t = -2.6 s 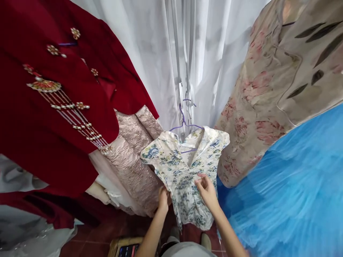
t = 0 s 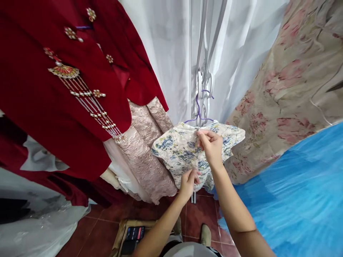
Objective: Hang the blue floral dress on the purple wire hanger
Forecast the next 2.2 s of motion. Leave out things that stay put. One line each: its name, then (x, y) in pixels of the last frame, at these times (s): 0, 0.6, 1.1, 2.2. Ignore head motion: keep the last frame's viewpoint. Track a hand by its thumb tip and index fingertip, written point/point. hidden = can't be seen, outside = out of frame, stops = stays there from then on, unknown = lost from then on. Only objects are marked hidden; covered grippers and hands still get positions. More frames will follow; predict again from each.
blue floral dress: (193, 154) (193, 156) (184, 162) (212, 177)
right hand: (198, 131)/(197, 136) (196, 149)/(198, 156) (187, 172)/(187, 173) (214, 140)/(211, 142)

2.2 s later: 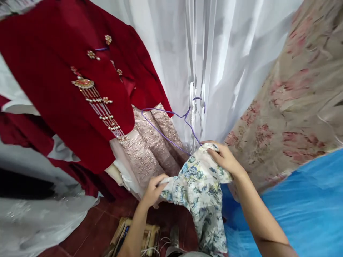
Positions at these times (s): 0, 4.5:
blue floral dress: (201, 189) (196, 166)
left hand: (169, 182)/(170, 186) (201, 181)/(205, 197)
right hand: (206, 151)/(204, 152) (197, 131)/(193, 139)

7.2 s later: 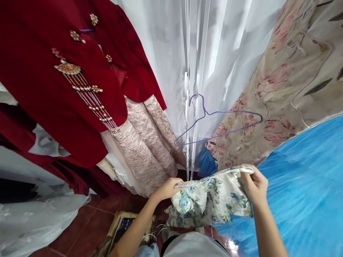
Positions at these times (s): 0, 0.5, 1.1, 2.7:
blue floral dress: (210, 198) (186, 175) (165, 169) (176, 169)
purple wire hanger: (214, 124) (214, 124) (214, 124) (199, 134)
left hand: (184, 188)/(184, 190) (158, 158)/(152, 161) (152, 151)/(147, 154) (176, 125)/(169, 133)
right hand: (241, 171)/(238, 170) (203, 142)/(201, 145) (196, 145)/(195, 147) (205, 162)/(201, 163)

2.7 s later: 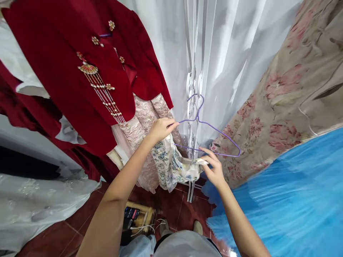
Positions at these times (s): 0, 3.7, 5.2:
blue floral dress: (174, 166) (192, 148) (183, 148)
purple wire hanger: (201, 134) (183, 124) (183, 124)
left hand: (178, 124)/(171, 131) (135, 221)/(135, 225) (175, 173)/(178, 174)
right hand: (203, 162)/(199, 163) (184, 162)/(187, 166) (174, 170)/(178, 177)

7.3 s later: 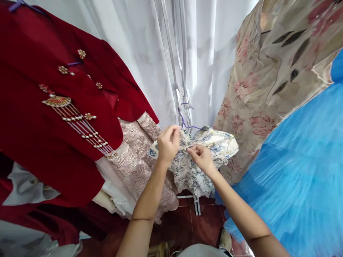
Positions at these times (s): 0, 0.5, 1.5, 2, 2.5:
blue floral dress: (193, 163) (189, 168) (219, 208) (220, 217) (195, 207)
left hand: (177, 130)/(180, 131) (146, 159)/(148, 160) (213, 210)/(214, 200) (181, 201)/(178, 203) unknown
right hand: (187, 151)/(192, 157) (180, 183)/(183, 189) (217, 181)/(208, 184) (235, 189)/(229, 193) (212, 192)/(209, 188)

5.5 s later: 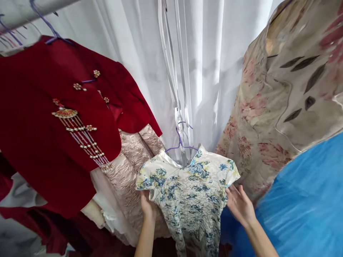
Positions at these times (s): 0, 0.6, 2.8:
blue floral dress: (190, 200) (201, 192) (173, 200)
right hand: (237, 183)/(225, 182) (224, 194)/(205, 195) outside/(202, 256)

